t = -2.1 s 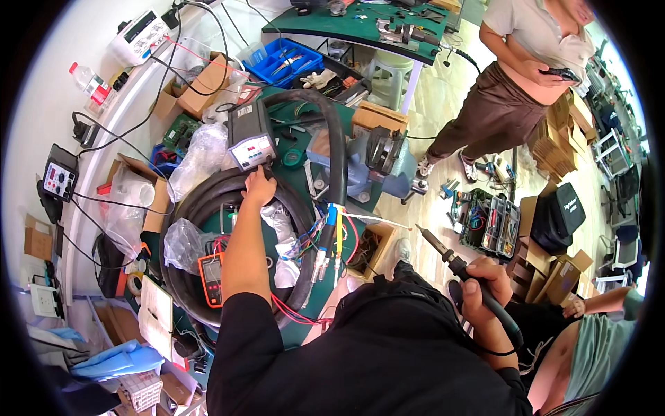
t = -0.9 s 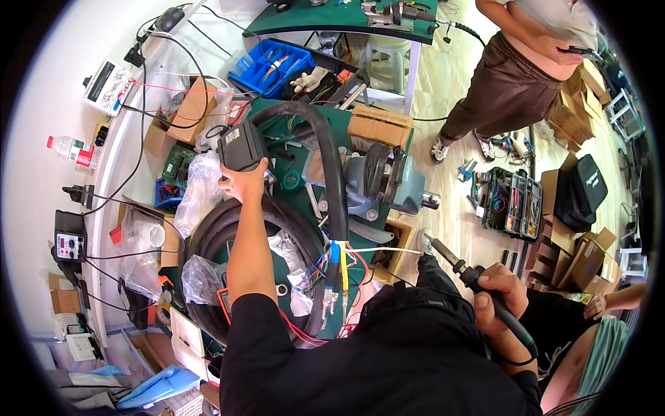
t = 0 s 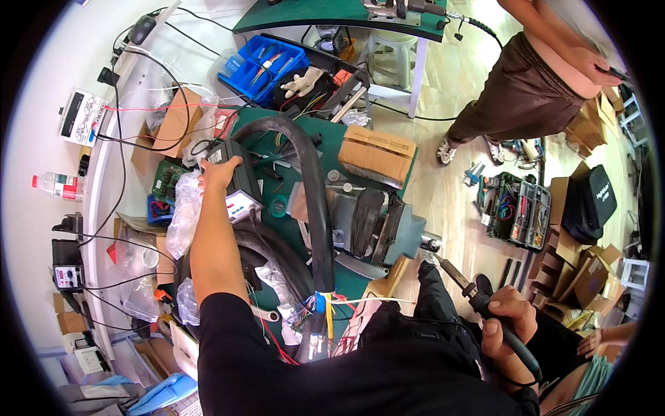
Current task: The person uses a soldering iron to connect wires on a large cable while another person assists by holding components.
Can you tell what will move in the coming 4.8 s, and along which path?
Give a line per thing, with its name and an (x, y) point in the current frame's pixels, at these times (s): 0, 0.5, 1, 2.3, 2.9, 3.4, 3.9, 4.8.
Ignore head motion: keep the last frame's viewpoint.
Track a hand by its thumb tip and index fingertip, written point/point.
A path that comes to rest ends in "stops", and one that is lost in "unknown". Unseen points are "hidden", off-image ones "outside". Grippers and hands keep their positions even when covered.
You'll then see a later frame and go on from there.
soldering iron: (488, 310) (488, 280) (480, 293) (422, 376) (449, 343) (446, 348) (415, 362) (377, 383)
yellow wire with metal pin: (330, 335) (330, 335) (330, 335) (330, 335) (330, 335) (330, 335) (339, 326) (327, 360)
left hand: (239, 163)/(199, 163) (229, 157)/(187, 156) (232, 156)/(188, 166) (287, 363)/(281, 353) (334, 367)/(328, 359) (357, 351)/(351, 342) (354, 338)/(345, 329) (385, 387)/(385, 376)
right hand: (485, 323)/(495, 306) (487, 290)/(495, 273) (480, 306)/(488, 288) (407, 379)/(411, 363) (438, 351)/(437, 337) (432, 352)/(430, 340) (402, 363)/(402, 351) (369, 380)/(371, 386)

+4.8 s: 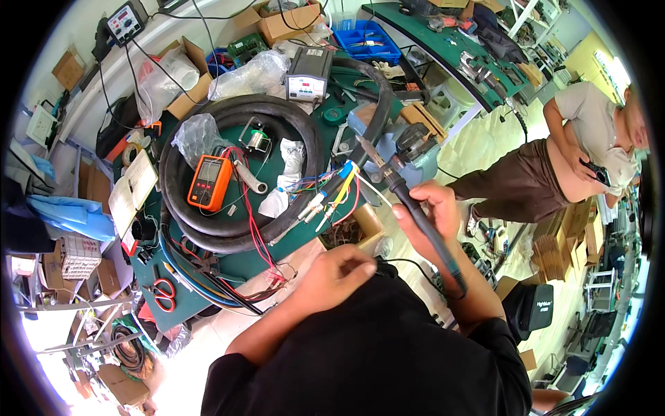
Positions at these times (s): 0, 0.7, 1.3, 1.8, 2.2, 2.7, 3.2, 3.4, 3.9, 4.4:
soldering iron: (408, 202) (382, 212) (378, 197) (380, 218) (396, 219) (420, 217) (405, 217) stops
left hand: (367, 265)/(363, 263) (400, 248)/(396, 243) (403, 214)/(399, 208) (404, 238)/(403, 236) (389, 248)/(393, 254) (320, 240)/(319, 238) (332, 229)/(329, 222) (333, 222)/(334, 219) (337, 221)/(334, 220) (337, 218)/(330, 216)
right hand: (392, 209)/(411, 191) (395, 229)/(385, 215) (381, 280)/(397, 253) (392, 263)/(412, 210) (414, 238)/(402, 207) (418, 209)/(417, 208) (391, 215)/(395, 204) (388, 214)/(395, 207) stops

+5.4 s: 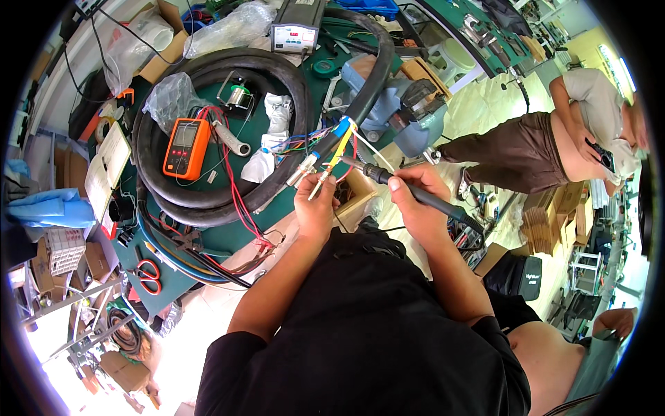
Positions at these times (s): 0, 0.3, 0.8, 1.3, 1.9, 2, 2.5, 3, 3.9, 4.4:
soldering iron: (407, 188) (398, 189) (395, 190) (396, 191) (394, 191) (393, 190) (394, 190) (395, 190) (395, 190) (389, 191)
right hand: (391, 181)/(397, 178) (380, 183)/(387, 180) (376, 184)/(383, 181) (377, 185)/(383, 180) (375, 186)/(380, 180) (375, 186)/(380, 180) (376, 185)/(381, 181) (377, 184)/(383, 180) (377, 185)/(383, 181) (371, 188)/(374, 180)

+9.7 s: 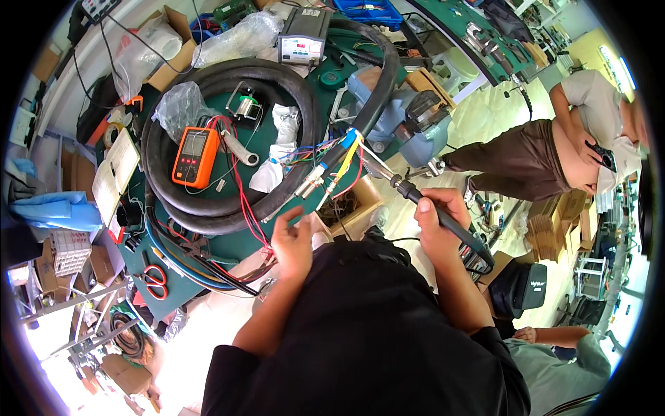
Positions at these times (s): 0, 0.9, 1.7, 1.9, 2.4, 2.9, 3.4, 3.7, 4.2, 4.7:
soldering iron: (427, 205) (447, 211) (450, 226) (446, 228) (437, 220) (437, 221) (433, 221) (429, 219) (422, 219) (411, 217)
left hand: (306, 219)/(300, 212) (219, 200)/(239, 213) (195, 132)/(194, 128) (185, 158)/(186, 152) (324, 210)/(311, 194) (328, 196)/(321, 187) (331, 193)/(322, 191) (332, 194)/(322, 190) (330, 195)/(319, 189) (317, 200)/(308, 198)
right hand: (420, 200)/(426, 193) (450, 211)/(450, 205) (453, 225)/(454, 220) (447, 223)/(449, 218) (436, 217)/(438, 211) (439, 217)/(439, 212) (433, 216)/(434, 212) (424, 216)/(428, 210) (419, 215)/(421, 209) (401, 211)/(406, 206)

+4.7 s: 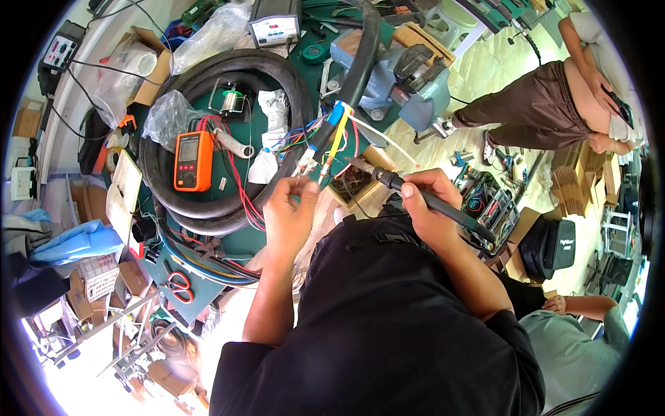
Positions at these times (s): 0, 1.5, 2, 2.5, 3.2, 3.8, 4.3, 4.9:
soldering iron: (416, 192) (404, 164) (408, 185) (409, 192) (402, 209) (387, 211) (382, 214) (361, 229)
left hand: (313, 185)/(304, 184) (318, 183)/(314, 187) (315, 181)/(311, 187) (313, 186)/(319, 195) (317, 182)/(326, 192) stops
right hand: (403, 187)/(409, 179) (396, 153)/(398, 160) (404, 176)/(397, 172) (397, 191)/(403, 182) (398, 198)/(399, 200) (392, 202)/(386, 202) (389, 209)/(383, 207) (356, 223)/(365, 220)

